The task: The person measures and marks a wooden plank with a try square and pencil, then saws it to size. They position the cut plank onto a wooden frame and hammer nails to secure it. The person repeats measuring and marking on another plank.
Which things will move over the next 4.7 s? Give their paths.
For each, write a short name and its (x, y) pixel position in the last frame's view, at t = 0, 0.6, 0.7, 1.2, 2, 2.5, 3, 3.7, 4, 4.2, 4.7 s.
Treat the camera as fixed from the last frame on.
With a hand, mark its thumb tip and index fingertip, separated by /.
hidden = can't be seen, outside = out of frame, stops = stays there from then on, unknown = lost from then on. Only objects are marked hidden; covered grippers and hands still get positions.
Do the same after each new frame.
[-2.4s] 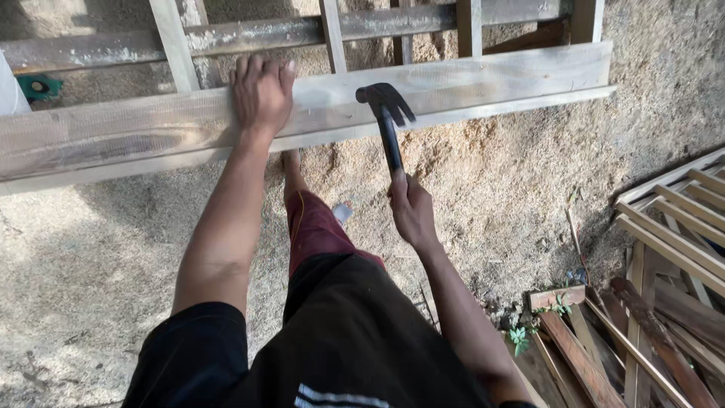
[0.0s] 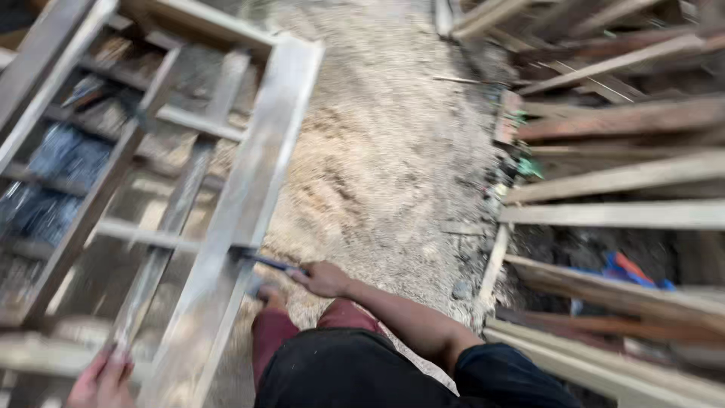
claw hammer with black handle: (267, 262) (258, 345) (240, 357) (164, 376) outside outside outside (167, 385) (181, 374) (185, 376) (174, 360)
right hand: (286, 271)/(298, 277) (274, 365)/(290, 365) (256, 380)/(275, 377) (187, 399)/(210, 384) (256, 393)/outside outside outside outside/(214, 407) (203, 390)/(235, 394) (203, 386)/(231, 385) (198, 364)/(226, 362)

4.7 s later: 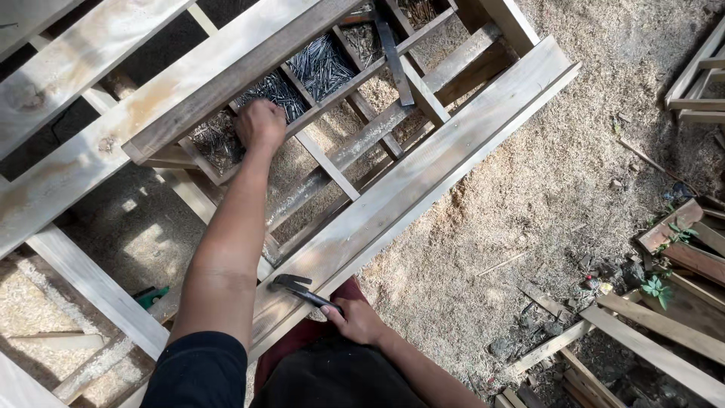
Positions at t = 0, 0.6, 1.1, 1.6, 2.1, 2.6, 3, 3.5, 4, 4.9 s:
claw hammer with black handle: (306, 295) (311, 297) (312, 295) (327, 325) (304, 341) (297, 330) (315, 325) (318, 329) (324, 321) (198, 381)
small steel nail: hidden hidden (272, 168) (282, 308) (287, 304) (279, 299) hidden hidden hidden hidden
left hand: (279, 114)/(277, 117) (284, 110)/(284, 109) (269, 178)/(266, 166) (276, 313)/(281, 304) (283, 311)/(287, 303) (234, 313)/(228, 319) (236, 309)/(230, 313) (250, 215)/(248, 215) (272, 101)/(273, 106) (153, 384)/(157, 374)
right hand: (324, 312)/(335, 319) (323, 313)/(332, 317) (327, 317)/(336, 334) (335, 354)/(335, 375) (309, 372)/(321, 380) (306, 366)/(313, 374) (317, 362)/(324, 365) (326, 350)/(339, 354) (336, 339)/(343, 341) outside

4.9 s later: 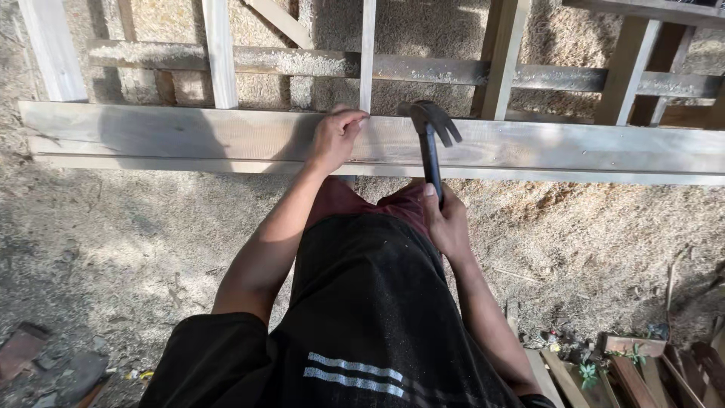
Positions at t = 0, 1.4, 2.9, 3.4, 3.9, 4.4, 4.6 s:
claw hammer with black handle: (429, 153) (419, 183) (412, 187) (425, 173) (412, 176) (384, 186) (380, 182)
wooden nail caddy with compartments: (657, 9) (657, 9) (657, 9) outside outside outside outside
left hand: (357, 122)/(363, 117) (322, 175)/(300, 110) outside outside outside outside outside
right hand: (430, 188)/(427, 204) (410, 220)/(403, 215) (427, 200)/(425, 210) (437, 195)/(430, 203) (414, 202)/(404, 225) (379, 202)/(364, 225) (374, 200)/(357, 223)

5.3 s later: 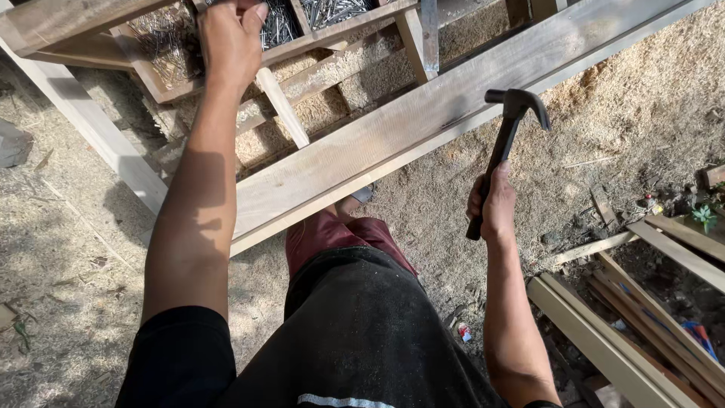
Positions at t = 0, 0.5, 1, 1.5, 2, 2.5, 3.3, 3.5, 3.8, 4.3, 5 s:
claw hammer with black handle: (503, 145) (489, 168) (487, 167) (486, 165) (495, 158) (567, 159) (461, 155) (495, 154) (467, 160) (395, 181) (356, 164)
small steel nail: hidden (358, 129) (380, 131) (455, 112) (452, 116) hidden hidden hidden hidden hidden hidden
small steel nail: hidden hidden hidden hidden hidden hidden hidden hidden (291, 54) (305, 151) (313, 148)
left hand: (264, 12)/(264, 15) (351, 118)/(347, 119) (376, 137)/(378, 134) (448, 112)/(455, 106) (445, 109)/(447, 103) (407, 94)/(389, 93) (271, 13)/(273, 10) (278, 21)/(279, 21) (291, 57)/(293, 43) (304, 157)/(303, 151) (304, 148)/(308, 146)
right hand: (504, 167)/(479, 192) (491, 189)/(466, 212) (488, 189)/(466, 212) (486, 193)/(461, 212) (492, 195)/(471, 206) (517, 182)/(489, 187) (462, 170)/(448, 194) (491, 189)/(468, 202) (469, 184)/(459, 194) (409, 206)/(405, 229) (371, 203)/(378, 214)

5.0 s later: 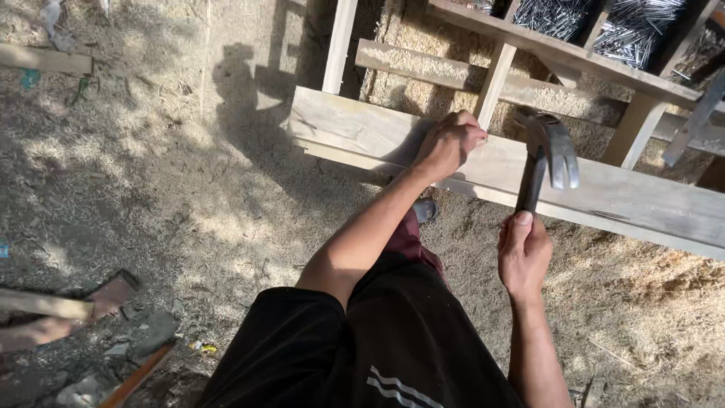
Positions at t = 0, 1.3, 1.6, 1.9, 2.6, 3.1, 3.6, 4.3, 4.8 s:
claw hammer with black handle: (535, 176) (498, 182) (483, 185) (479, 184) (474, 178) (373, 140) (340, 138) (339, 119) (328, 123)
small steel nail: hidden hidden hidden hidden (477, 46) (316, 92) (328, 96) hidden hidden
left hand: (479, 132)/(483, 134) (405, 186)/(409, 111) (447, 148)/(439, 98) (560, 25)/(555, 25) (471, 40)/(479, 29) (312, 92)/(314, 88) (321, 99)/(321, 97) (309, 151)/(300, 82) (310, 153)/(306, 73)
right hand: (521, 216)/(504, 232) (489, 219)/(478, 233) (484, 207)/(479, 223) (473, 208)/(466, 228) (458, 204)/(438, 226) (374, 174)/(364, 200) (334, 171)/(345, 187) (335, 163)/(339, 185) (330, 159)/(339, 179)

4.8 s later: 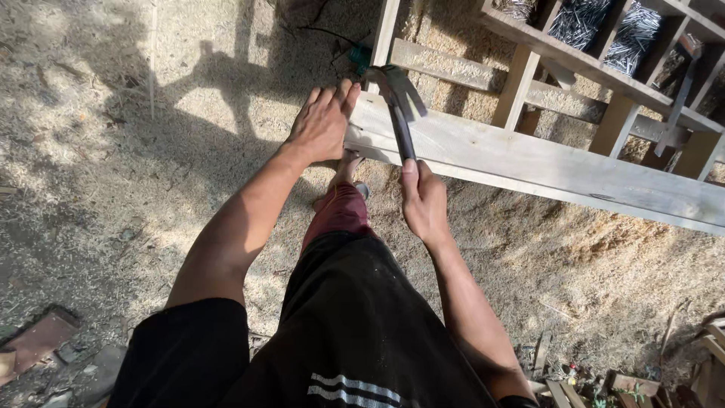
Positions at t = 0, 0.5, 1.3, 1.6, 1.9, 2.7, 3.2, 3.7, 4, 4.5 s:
claw hammer with black handle: (400, 127) (423, 140) (475, 188) (478, 186) (480, 192) (392, 175) (390, 177) (392, 175) (451, 187) (412, 158)
small steel nail: hidden hidden hidden hidden (475, 81) (364, 137) stops
left hand: (353, 157)/(351, 74) (353, 146)/(351, 75) (559, 6)/(564, 13) (555, 15)/(549, 14) (468, 80)/(462, 79) (360, 135)/(362, 132) (346, 100)/(341, 109) (346, 110)/(338, 129) (351, 108)/(342, 126) (349, 102)/(342, 120)
right hand: (411, 163)/(406, 182) (413, 167)/(409, 171) (475, 216)/(465, 236) (479, 214)/(466, 231) (472, 211)/(465, 228) (394, 196)/(399, 209) (394, 205)/(396, 207) (395, 207)/(394, 216) (443, 244)/(420, 235) (417, 200)/(408, 208)

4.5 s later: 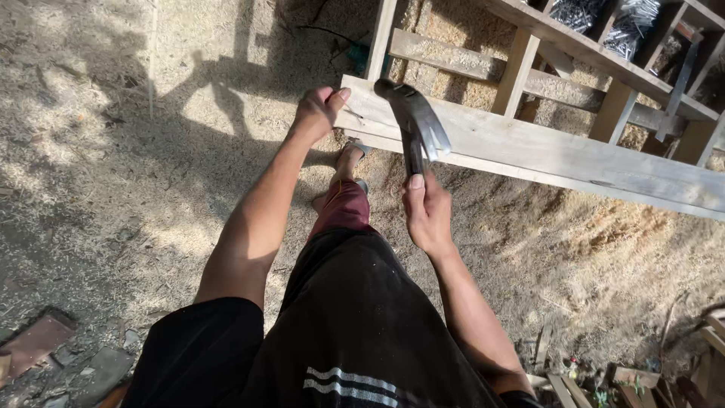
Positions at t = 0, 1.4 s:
claw hammer with black handle: (412, 136) (528, 196)
left hand: (349, 84)/(341, 104) outside
right hand: (417, 179)/(407, 189) (533, 215)/(511, 231)

